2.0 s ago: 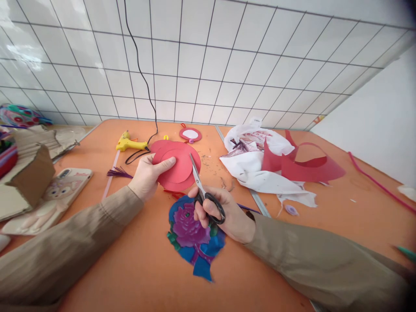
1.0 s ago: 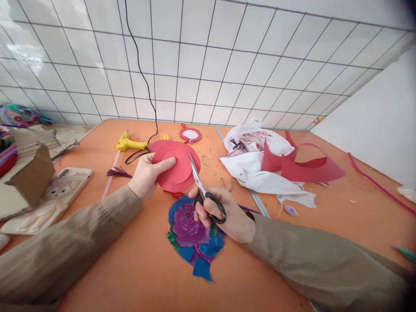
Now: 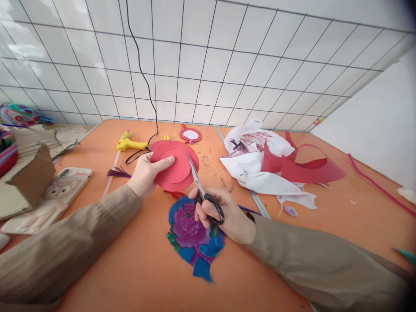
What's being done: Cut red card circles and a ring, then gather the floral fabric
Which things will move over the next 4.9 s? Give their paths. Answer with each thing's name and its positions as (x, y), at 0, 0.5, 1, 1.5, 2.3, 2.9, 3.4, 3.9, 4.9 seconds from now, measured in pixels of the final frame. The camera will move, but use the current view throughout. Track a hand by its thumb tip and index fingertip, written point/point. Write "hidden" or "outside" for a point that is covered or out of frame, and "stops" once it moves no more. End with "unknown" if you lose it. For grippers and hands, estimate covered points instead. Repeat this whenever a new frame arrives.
left hand: (177, 157)/(175, 154) (177, 158)/(176, 158) (179, 163)/(179, 162) (179, 163)/(178, 161) (180, 164)/(178, 162) (179, 163)/(178, 159) (179, 162)/(178, 159) (177, 159)/(177, 157) (175, 156)/(174, 158)

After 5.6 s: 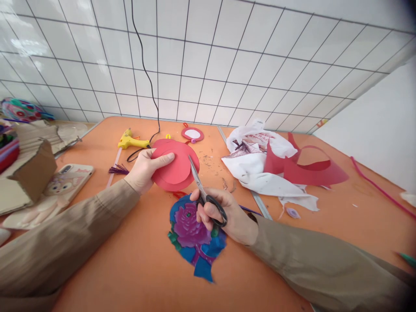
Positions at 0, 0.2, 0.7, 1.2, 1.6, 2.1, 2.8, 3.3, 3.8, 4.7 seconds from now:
left hand: (177, 154)/(176, 156) (178, 154)/(177, 156) (179, 158)/(178, 159) (179, 156)/(178, 156) (177, 154)/(176, 155) (170, 146)/(177, 147) (180, 160)/(181, 157) (181, 161)/(182, 158) (180, 160)/(181, 157) (183, 163)/(184, 160)
right hand: (203, 204)/(191, 200) (204, 204)/(192, 201) (206, 204)/(192, 199) (205, 205)/(192, 201) (204, 204)/(192, 202) (206, 199)/(194, 197) stops

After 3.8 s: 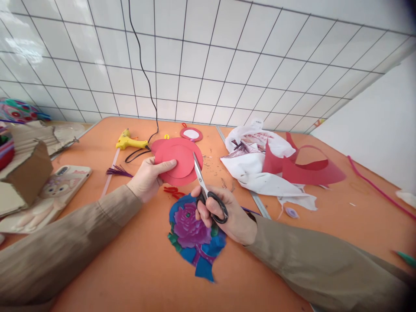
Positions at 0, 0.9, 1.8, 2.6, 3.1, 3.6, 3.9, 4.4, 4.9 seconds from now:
red card circle with inner cut: (179, 162) (181, 164) (174, 158) (189, 170) (188, 182) stops
black-handled scissors: (205, 191) (205, 191) (207, 195) (225, 169) (225, 166) (226, 165) (225, 166) (224, 167) (221, 168)
left hand: (179, 161)/(180, 157) (182, 164)/(182, 161) (173, 158)/(175, 155) (187, 169)/(191, 167) (182, 167)/(183, 167) (187, 172)/(187, 168) (188, 172)/(187, 167) (187, 171)/(187, 166) (183, 164)/(183, 169)
right hand: (206, 199)/(194, 196) (205, 199)/(194, 195) (213, 209)/(196, 203) (209, 183)/(208, 166) (211, 180)/(210, 165) (211, 180)/(211, 163) (210, 181)/(210, 164) (210, 181)/(210, 165) (208, 182)/(207, 168)

